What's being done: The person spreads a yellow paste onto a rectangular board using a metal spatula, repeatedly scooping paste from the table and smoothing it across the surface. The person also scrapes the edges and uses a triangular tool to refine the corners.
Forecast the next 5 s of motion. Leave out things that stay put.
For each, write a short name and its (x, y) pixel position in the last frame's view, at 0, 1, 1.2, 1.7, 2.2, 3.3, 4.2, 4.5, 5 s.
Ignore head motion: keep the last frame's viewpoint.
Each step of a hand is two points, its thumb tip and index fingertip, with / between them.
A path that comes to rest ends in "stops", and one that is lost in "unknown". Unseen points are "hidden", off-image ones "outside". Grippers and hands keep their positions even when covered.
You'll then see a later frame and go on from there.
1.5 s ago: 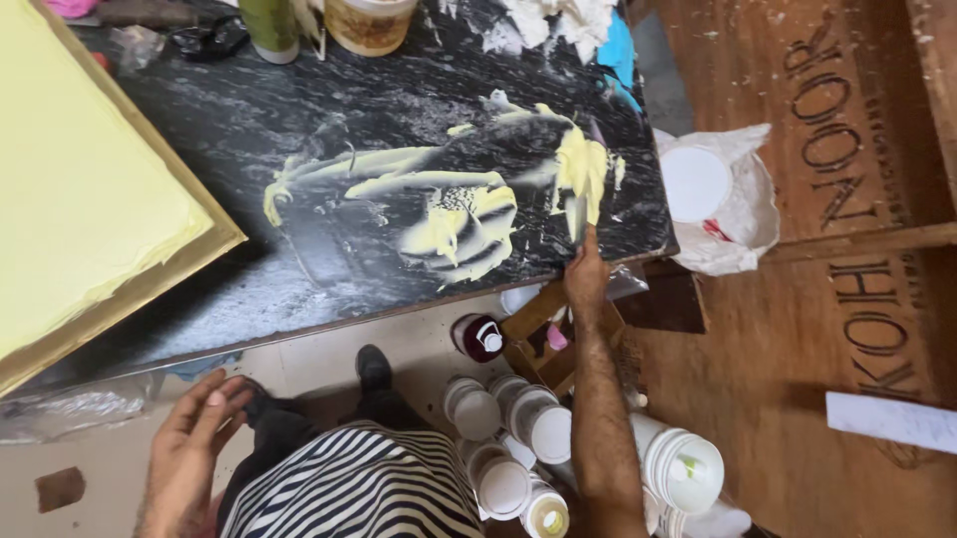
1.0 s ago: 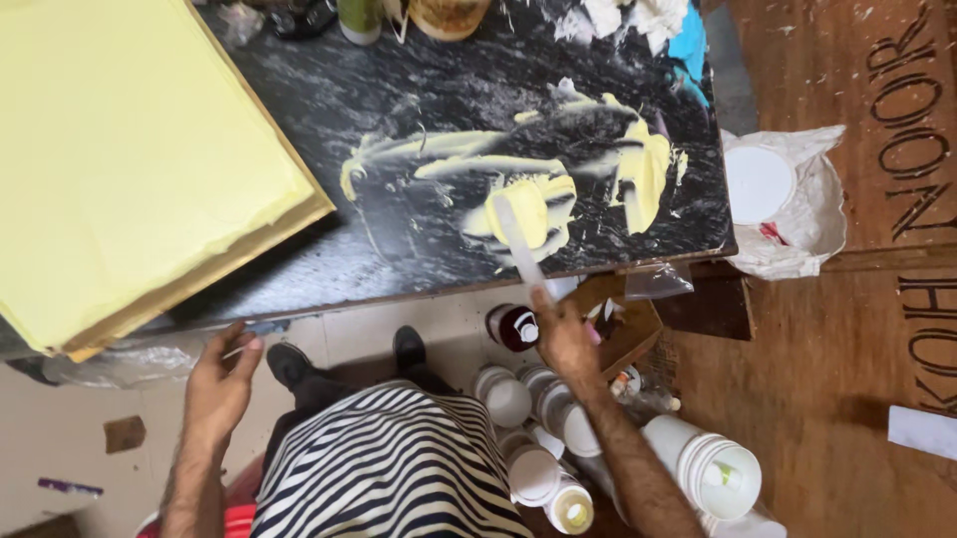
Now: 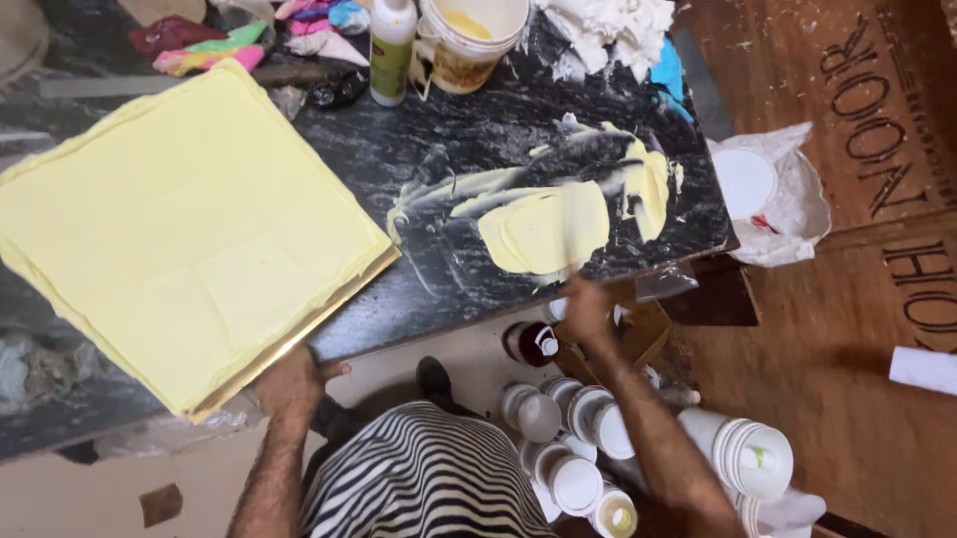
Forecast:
square yellow frosted cake on gold board: (194, 232) (198, 241) (202, 231) (263, 216) (214, 253) (290, 176) (273, 160) (278, 165) (285, 168)
blue-handled metal spatula: (573, 247) (586, 263) (487, 280) (588, 247) (511, 297) (549, 158) (255, 247) (228, 229) (232, 240)
left hand: (351, 374)/(306, 359) (339, 381)/(293, 334) (351, 373)/(307, 337) (359, 369)/(318, 350) (348, 376)/(308, 367) (156, 352)/(206, 279) (225, 316)/(264, 257) (226, 317)/(263, 256) (210, 317)/(254, 252)
right hand: (559, 308)/(563, 274) (587, 298)/(600, 273) (496, 330)/(508, 296) (552, 303)/(572, 263) (524, 346)/(520, 341) (572, 202)/(548, 162) (245, 210)/(225, 224) (234, 200)/(218, 215) (209, 196)/(202, 212)

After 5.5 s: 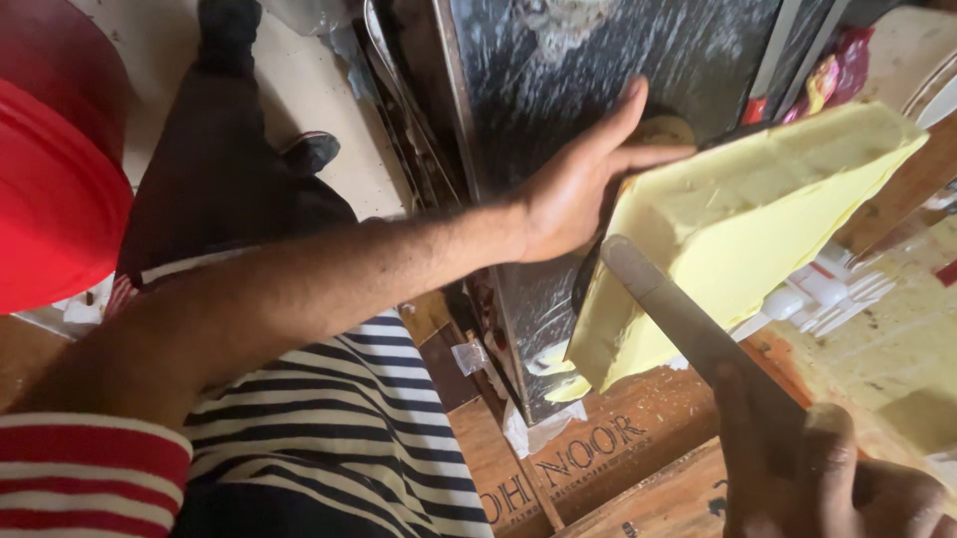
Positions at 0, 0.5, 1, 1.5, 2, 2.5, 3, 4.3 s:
square yellow frosted cake on gold board: (733, 239) (739, 277) (707, 163) (742, 210) (747, 202) (733, 183) (722, 166) (684, 238)
blue-handled metal spatula: (695, 332) outside (602, 493) (579, 400) (597, 468) (670, 390) (570, 428) (777, 534)
left hand: (625, 91)/(689, 160) (618, 89)/(669, 118) (485, 228)/(514, 204) (495, 244)/(533, 189) (495, 240)/(543, 186) (494, 240)/(532, 192) (490, 223)/(513, 192) (592, 220)/(627, 185)
right hand: (787, 430)/(748, 366) outside/(629, 511) (531, 461)/(544, 454) (506, 381)/(529, 375) (521, 427)/(554, 432) (579, 357)/(607, 355) (493, 432)/(500, 415) (708, 457)/(726, 453)

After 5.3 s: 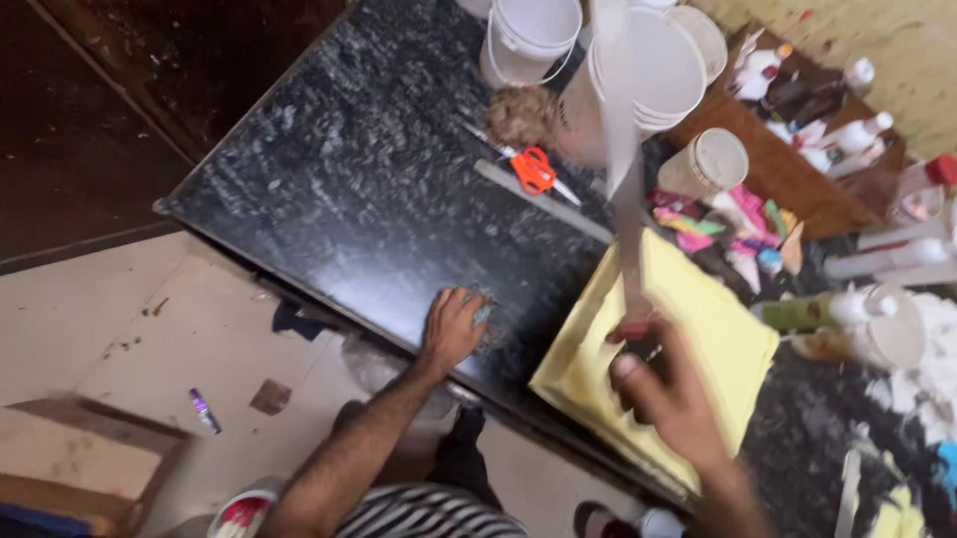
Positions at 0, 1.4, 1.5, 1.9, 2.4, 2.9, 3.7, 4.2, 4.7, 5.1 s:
square yellow frosted cake on gold board: (665, 359) (665, 359) (665, 359) (611, 327) (603, 353) (597, 347) (583, 338) (591, 343) (583, 335) (585, 333)
long black-handled knife: (625, 209) outside outside outside (750, 501) (655, 467) (749, 500) (629, 456) (753, 482) (744, 487)
grey stringy cleaning rag: (476, 314) (384, 259) (394, 260) (400, 329) stops
left hand: (489, 318)/(481, 299) (370, 262)/(364, 245) (385, 263)/(367, 254) (462, 353)/(521, 349) (509, 451)/(542, 406) (517, 462)/(546, 402) (498, 445)/(527, 398) (514, 463)/(541, 410) (532, 467)/(551, 431) (497, 441)/(527, 401)
right hand: (623, 361)/(625, 325) outside outside outside outside outside/(675, 530) outside outside/(654, 527) outside outside

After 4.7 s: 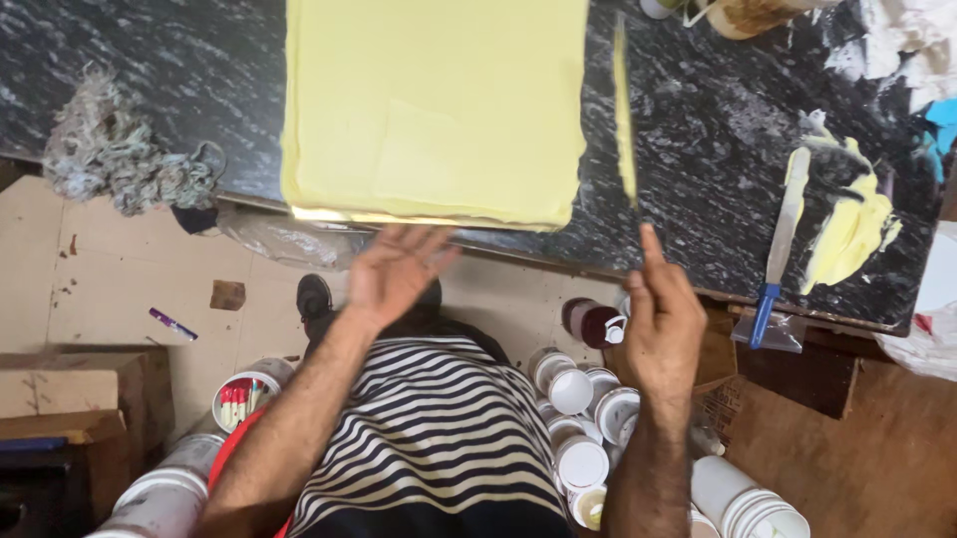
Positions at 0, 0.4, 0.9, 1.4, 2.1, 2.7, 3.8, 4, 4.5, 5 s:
square yellow frosted cake on gold board: (434, 90) (422, 80) (444, 84) (436, 81) (438, 84) (451, 60) (434, 81) (434, 75) (428, 74) (427, 69)
long black-handled knife: (631, 157) (634, 172) (449, 205) (643, 175) (436, 215) (771, 233) (624, 65) (641, 52) (658, 58) (616, 55)
left hand: (403, 251)/(423, 210) (342, 238)/(369, 186) (387, 251)/(406, 191) (347, 234)/(367, 183) (383, 257)/(398, 199) (416, 248)/(436, 219) (244, 160)/(327, 122) (245, 155)/(324, 118) (240, 198)/(331, 148) (249, 182)/(331, 138)
right hand: (630, 275)/(640, 230) (642, 278)/(651, 235) (515, 304)/(505, 259) (651, 281)/(661, 237) (507, 316)/(496, 271) (721, 283)/(748, 259) (645, 201)/(656, 156) (657, 194)/(667, 145) (661, 194)/(676, 140) (643, 184)/(648, 143)

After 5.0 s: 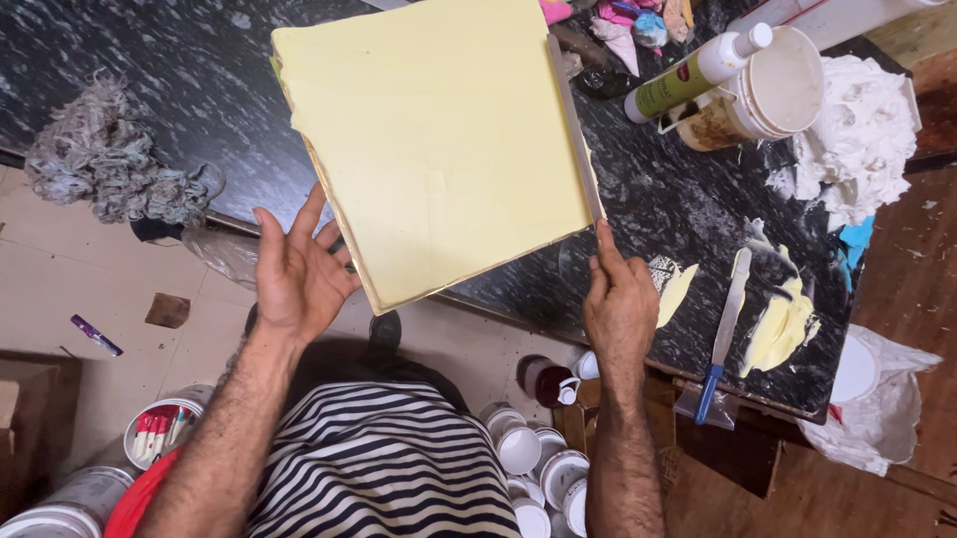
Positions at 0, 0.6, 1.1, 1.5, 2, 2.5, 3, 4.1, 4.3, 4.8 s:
long black-handled knife: (583, 157) (508, 168) (381, 221) (618, 180) (583, 186) (448, 214) (549, 209) (420, 274) (563, 242) (613, 226)
left hand: (255, 212)/(329, 183) (263, 215)/(331, 185) (263, 216)/(333, 186) (257, 216)/(325, 185) (263, 210)/(329, 180) (267, 208)/(328, 182) (260, 208)/(328, 182) (289, 235)/(355, 212) (324, 263)/(394, 255) (266, 220)/(370, 215)
right hand: (596, 263)/(603, 229) (542, 270)/(539, 234) (457, 315)/(446, 276) (604, 288)/(618, 244) (595, 281)/(597, 245) (496, 307)/(489, 270) (563, 324)/(563, 286) (487, 364)/(479, 322) (574, 347)/(579, 305) (615, 312)/(624, 278)

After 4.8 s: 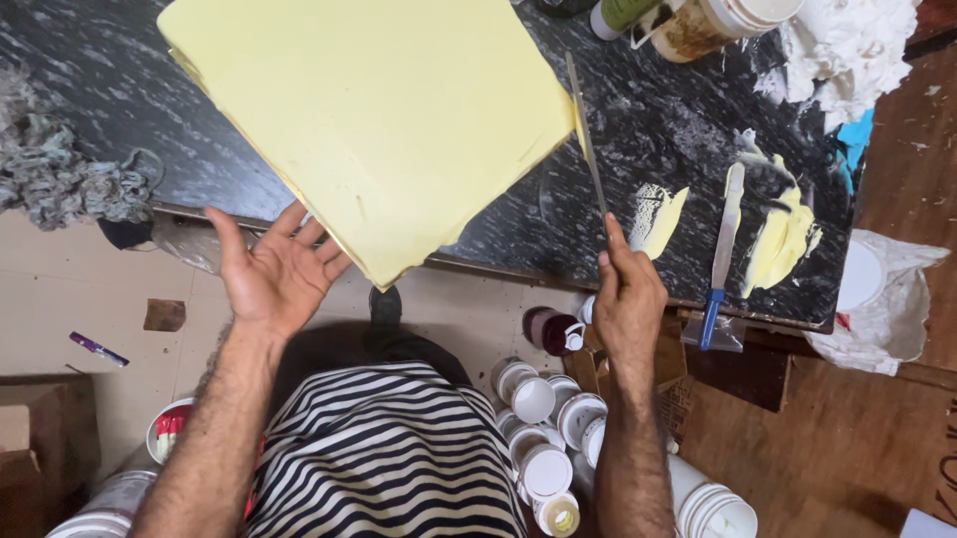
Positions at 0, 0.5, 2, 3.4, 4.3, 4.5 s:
square yellow frosted cake on gold board: (371, 105) (390, 111) (398, 105) (387, 106) (383, 119) (392, 114)
long black-handled knife: (592, 161) (461, 198) (465, 144) (402, 248) (525, 176) (448, 202)
left hand: (200, 213)/(326, 189) (236, 217)/(343, 195) (192, 211)/(305, 173) (213, 219)/(309, 185) (203, 232)/(327, 198) (214, 229)/(329, 196)
right hand: (604, 256)/(610, 218) (516, 296)/(503, 251) (513, 242)/(503, 202) (489, 332)/(469, 289) (558, 270)/(553, 229) (506, 297)/(494, 257)

